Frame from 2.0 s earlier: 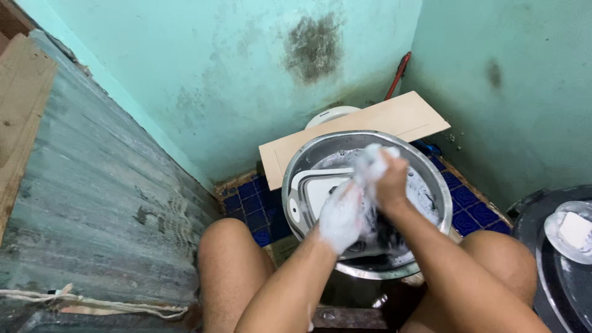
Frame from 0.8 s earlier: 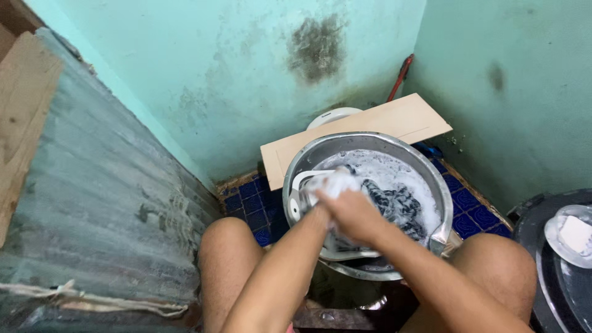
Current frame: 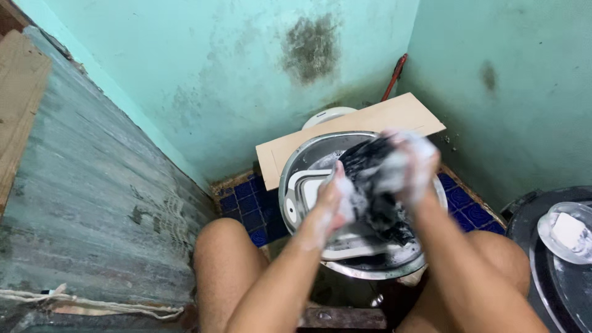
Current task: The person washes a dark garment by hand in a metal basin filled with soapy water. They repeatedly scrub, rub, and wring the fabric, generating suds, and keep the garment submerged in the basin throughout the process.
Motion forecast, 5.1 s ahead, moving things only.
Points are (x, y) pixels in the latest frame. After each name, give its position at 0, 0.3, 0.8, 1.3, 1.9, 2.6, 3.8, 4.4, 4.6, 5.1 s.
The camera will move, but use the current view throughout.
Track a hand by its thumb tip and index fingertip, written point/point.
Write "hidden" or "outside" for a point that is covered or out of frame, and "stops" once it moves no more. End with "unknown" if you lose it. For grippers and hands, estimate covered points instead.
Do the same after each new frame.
dark soapy garment: (377, 185) (372, 198) (379, 205) (381, 200) (377, 199) (368, 195) (370, 194) (376, 195) (390, 182) (362, 197)
left hand: (357, 162)/(368, 173) (363, 167)/(379, 174) (376, 169)/(384, 171) (360, 181)/(353, 172) (362, 167)/(349, 149) (366, 151)/(382, 163) (348, 174)/(350, 178) (360, 183)/(353, 172) (362, 179)/(362, 179) (341, 161)/(367, 168)
right hand: (401, 142)/(392, 138) (364, 166)/(369, 155) (371, 154)/(384, 150) (339, 216)/(305, 190) (373, 171)/(372, 161) (361, 159)/(362, 157) (323, 212)/(304, 191) (376, 167)/(375, 167) (411, 139)/(402, 135) (351, 167)/(356, 161)

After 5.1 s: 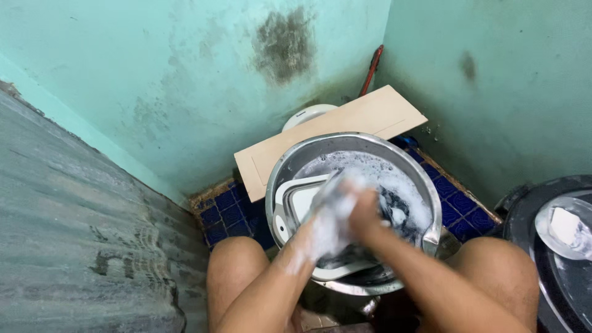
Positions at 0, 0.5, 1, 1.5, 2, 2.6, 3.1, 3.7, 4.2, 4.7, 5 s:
dark soapy garment: (359, 217) (362, 221) (371, 226) (389, 207) (361, 224) (366, 230) (385, 219) (377, 235) (366, 233) (370, 224) (370, 231)
left hand: (334, 183)/(361, 185) (342, 191)/(364, 193) (351, 189)/(357, 188) (351, 196)/(358, 200) (340, 191)/(360, 194) (344, 186)/(352, 178) (343, 189)/(365, 192) (346, 194)/(371, 200) (349, 190)/(372, 202) (337, 182)/(345, 185) (336, 185)/(341, 182)
right hand: (344, 183)/(348, 176) (344, 187)/(348, 192) (358, 185)/(364, 176) (436, 147)/(423, 140) (343, 183)/(353, 184) (343, 215)/(350, 200) (417, 159)/(411, 157) (326, 234)/(327, 220) (335, 219)/(340, 210) (330, 239)/(312, 197) (333, 211)/(338, 181)

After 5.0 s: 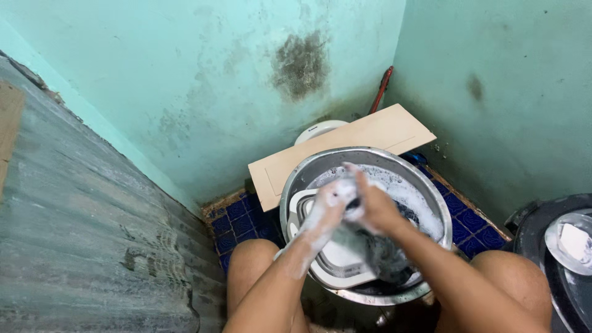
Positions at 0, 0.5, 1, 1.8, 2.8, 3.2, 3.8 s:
dark soapy garment: (379, 236) (390, 211) (374, 208) (381, 221) (398, 224) (389, 238) (377, 244)
left hand: (347, 191)/(352, 188) (364, 218)/(351, 207) (335, 168)/(361, 170) (361, 176)/(378, 186) (364, 182)/(385, 176) (367, 183)/(398, 187) (372, 196)/(394, 200)
right hand: (343, 216)/(348, 188) (406, 163)/(389, 162) (391, 161)/(385, 155) (376, 170)/(384, 158) (432, 148)/(425, 152) (369, 189)/(371, 188) (352, 228)/(353, 217)

